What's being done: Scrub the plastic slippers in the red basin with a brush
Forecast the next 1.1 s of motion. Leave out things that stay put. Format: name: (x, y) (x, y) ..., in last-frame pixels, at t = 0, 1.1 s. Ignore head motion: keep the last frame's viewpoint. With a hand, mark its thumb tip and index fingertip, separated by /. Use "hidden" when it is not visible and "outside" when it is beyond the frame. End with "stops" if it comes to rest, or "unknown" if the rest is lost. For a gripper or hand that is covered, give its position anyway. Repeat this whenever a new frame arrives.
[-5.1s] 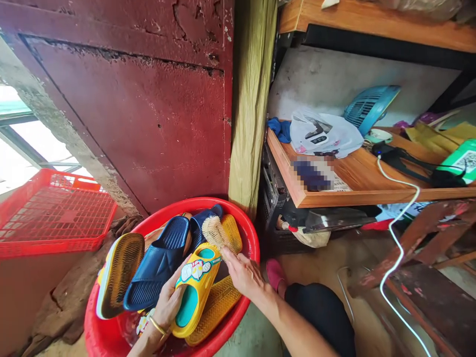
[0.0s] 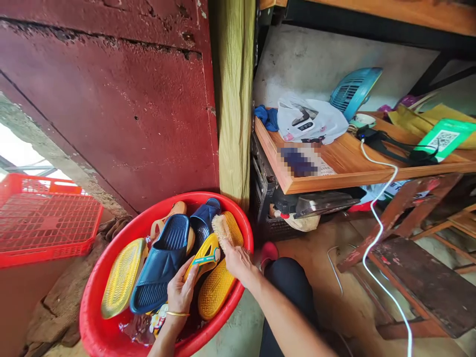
scrub brush with light blue handle: (226, 240) (233, 232)
right hand: (226, 257)/(221, 244) (234, 242)/(231, 228)

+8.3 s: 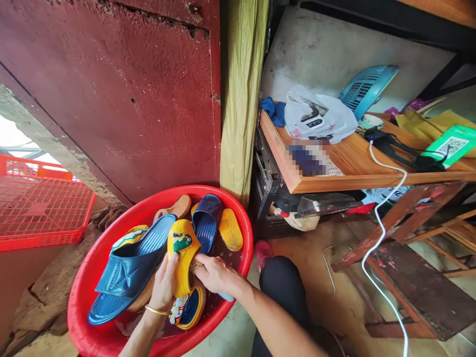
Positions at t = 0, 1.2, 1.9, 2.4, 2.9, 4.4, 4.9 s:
scrub brush with light blue handle: (208, 277) (204, 299) (214, 276) (203, 280) (210, 291) (250, 238) (248, 243)
yellow slipper with green dinosaur: (182, 254) (170, 256) (181, 257) (165, 251) (171, 252) (137, 235) (137, 235)
yellow plastic slipper: (231, 229) (231, 229) (231, 229) (231, 229) (231, 229) (231, 229) (221, 237)
left hand: (183, 252)/(184, 245) (169, 250)/(173, 247) (181, 250)/(184, 245) (157, 248)/(172, 242) (174, 253)/(171, 242) (216, 241)/(211, 231) unknown
right hand: (199, 272)/(191, 266) (211, 310)/(195, 302) (226, 289)/(205, 280) (209, 296)/(193, 280) (211, 303)/(197, 285) (247, 240)/(243, 226) (244, 241)/(242, 231)

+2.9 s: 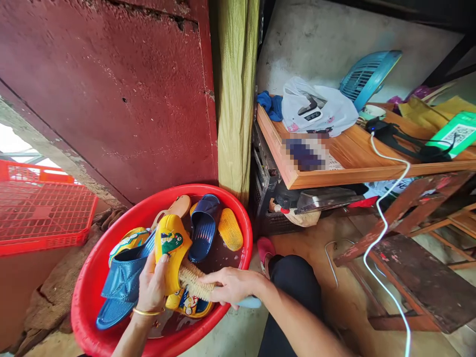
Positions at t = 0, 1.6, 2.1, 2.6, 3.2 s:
scrub brush with light blue handle: (208, 290) (249, 236) (247, 241) (239, 244) (201, 265)
yellow slipper with green dinosaur: (171, 252) (137, 235) stops
yellow plastic slipper: (230, 229) (230, 229) (220, 237) (207, 247) (188, 266)
left hand: (172, 253)/(169, 242) (215, 240)/(211, 230) unknown
right hand: (209, 302)/(196, 284) (245, 238)/(242, 224) (243, 239)/(241, 229) (233, 246)/(231, 233) (211, 281)/(201, 265)

